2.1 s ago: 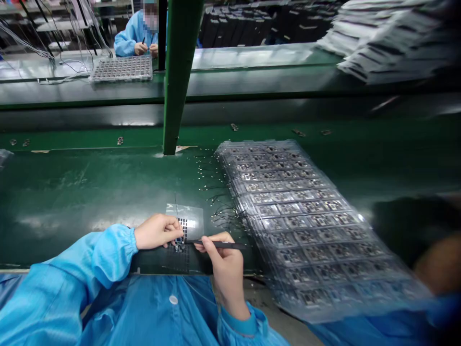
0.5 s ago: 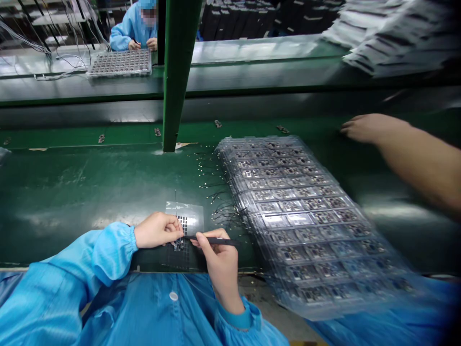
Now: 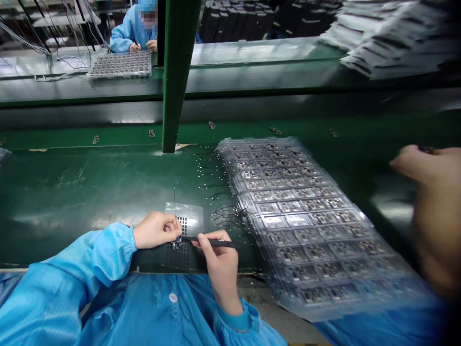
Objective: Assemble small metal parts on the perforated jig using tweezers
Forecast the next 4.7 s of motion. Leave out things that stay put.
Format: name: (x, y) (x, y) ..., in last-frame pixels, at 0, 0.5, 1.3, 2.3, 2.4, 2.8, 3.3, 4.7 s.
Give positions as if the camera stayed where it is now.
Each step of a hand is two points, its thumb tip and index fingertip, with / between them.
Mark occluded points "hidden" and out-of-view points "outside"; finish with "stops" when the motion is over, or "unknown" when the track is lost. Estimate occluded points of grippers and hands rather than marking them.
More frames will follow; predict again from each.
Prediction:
black tweezers: (209, 241) (205, 238) (201, 236) (197, 232) (198, 231) (191, 226) (191, 224) (206, 238)
small metal part: (177, 243) (176, 242) (173, 262) (169, 293) (168, 295) (180, 304) (189, 294) (106, 137)
small metal part: (151, 133) (151, 133) (151, 133) (151, 133) (151, 133) (151, 133) (151, 133) (95, 128)
left hand: (178, 233)/(178, 235) (181, 229)/(180, 233) (183, 230)/(180, 230) (183, 226)/(180, 224) (183, 226)/(179, 224) (183, 228)/(177, 223) (183, 224)/(177, 220) (100, 131)/(100, 127)
right hand: (199, 234)/(202, 241) (186, 235)/(187, 230) (183, 231)/(188, 226) (183, 232)/(186, 221) (183, 230)/(186, 220) (181, 225)/(181, 215) (182, 223)/(182, 213) (200, 232)/(191, 224)

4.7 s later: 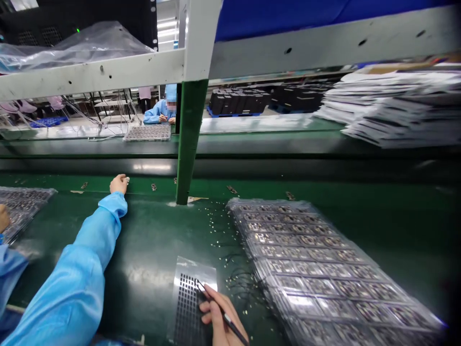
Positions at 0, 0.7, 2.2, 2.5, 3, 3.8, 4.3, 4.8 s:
black tweezers: (220, 311) (227, 311) (224, 311) (223, 312) (226, 287) (225, 308) (217, 300) (219, 302)
clear sheet with black dot grid: (192, 304) (192, 304) (192, 304) (192, 304) (193, 301) (184, 287) stops
small metal part: (127, 180) (198, 292) (192, 301) (191, 300) (188, 283) (182, 293) stops
left hand: (129, 180)/(129, 177) (195, 292)/(200, 278) (195, 295)/(197, 299) (196, 298)/(199, 298) (189, 272)/(188, 275) (189, 290)/(190, 293) stops
right hand: (214, 301)/(204, 289) (202, 302)/(211, 288) (202, 303)/(207, 297) (201, 303)/(206, 298) (217, 275)/(210, 269) (206, 294)/(204, 294) (201, 291)/(210, 300) (202, 292)/(209, 302)

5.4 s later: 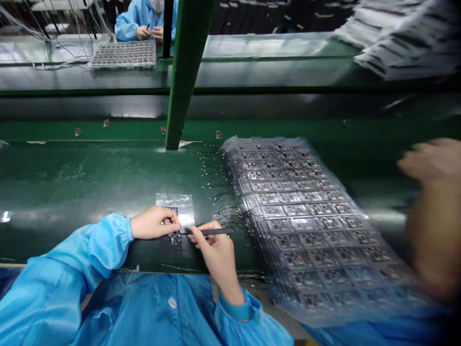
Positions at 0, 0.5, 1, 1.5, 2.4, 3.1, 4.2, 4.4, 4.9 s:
small metal part: (176, 238) (175, 239) (176, 239) (176, 240) (176, 239) (177, 239) (177, 239) (177, 238) (132, 131)
left hand: (180, 227)/(179, 229) (180, 228)/(177, 231) (179, 228)/(177, 231) (180, 228)/(177, 231) (181, 231)/(178, 231) (182, 230)/(179, 231) (180, 233)/(186, 223) (180, 231)/(186, 223) (134, 137)/(135, 135)
right hand: (191, 226)/(196, 233) (197, 228)/(201, 233) (196, 228)/(198, 234) (195, 228)/(199, 233) (195, 227)/(198, 233) (198, 228)/(191, 219) (184, 232)/(187, 222) (187, 232)/(189, 221) (203, 225)/(196, 213)

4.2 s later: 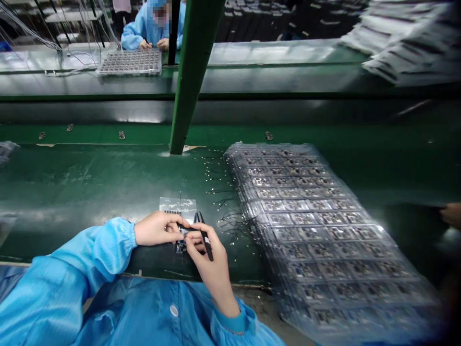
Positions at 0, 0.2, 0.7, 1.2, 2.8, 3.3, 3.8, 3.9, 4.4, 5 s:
black tweezers: (205, 236) (207, 238) (210, 237) (209, 236) hidden hidden (219, 245) (215, 241) (215, 237) (208, 229)
small metal part: (181, 244) (181, 243) (139, 136) (129, 133) stops
small metal part: hidden hidden hidden hidden hidden hidden hidden (380, 223) (196, 216) (189, 219)
left hand: (183, 238)/(190, 228) (183, 236)/(189, 228) (139, 141)/(140, 139) (162, 145)/(162, 142) (332, 222)/(338, 222) (315, 223)/(341, 223) (359, 223)/(351, 226) (369, 226)/(361, 225) (189, 216)/(196, 217) (173, 227)/(192, 225)
right hand: (187, 237)/(190, 227) (190, 237)/(192, 227) (207, 230)/(199, 218) (203, 232)/(196, 219) unknown

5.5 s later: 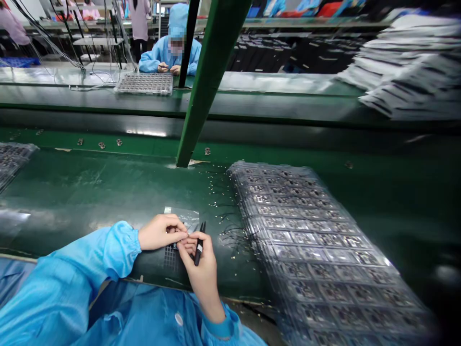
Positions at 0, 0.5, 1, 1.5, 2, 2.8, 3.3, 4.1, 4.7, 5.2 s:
black tweezers: (200, 244) (203, 243) (205, 244) (204, 246) (222, 268) (215, 261) stops
small metal part: (184, 237) (180, 243) (180, 246) (179, 248) (181, 258) (182, 262) stops
left hand: (187, 234)/(187, 235) (184, 233)/(183, 234) (185, 237)/(185, 237) (184, 237)/(181, 241) (185, 244)/(181, 248) (186, 249)/(184, 254) (186, 249)/(183, 254) (188, 249)/(182, 253) (187, 248)/(181, 252) (188, 252)/(182, 253)
right hand: (180, 242)/(189, 237) (185, 241)/(193, 236) (187, 240)/(194, 238) (186, 240)/(192, 239) (217, 260)/(207, 250) (202, 252)/(205, 261) (202, 252)/(206, 262) (205, 248)/(207, 257) stops

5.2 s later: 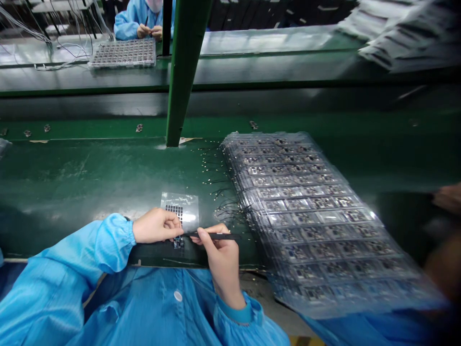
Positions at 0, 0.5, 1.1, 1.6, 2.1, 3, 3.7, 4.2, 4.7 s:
black tweezers: (210, 235) (212, 238) (203, 233) (203, 230) (202, 230) (205, 234) (201, 234) hidden hidden
small metal part: (179, 242) (178, 240) (179, 238) (181, 239) (180, 239) (150, 156) hidden hidden hidden
left hand: (183, 232)/(178, 235) (182, 230)/(178, 233) (183, 228)/(180, 233) (181, 230)/(186, 223) (182, 232)/(188, 222) (146, 150)/(146, 148) (171, 140)/(176, 135) (312, 194)/(325, 195) (339, 189)/(330, 190)
right hand: (199, 228)/(201, 236) (205, 228)/(205, 235) (185, 233)/(188, 226) (188, 230)/(190, 224) (187, 233)/(189, 224) (200, 227)/(190, 220) (190, 227)/(183, 225) unknown

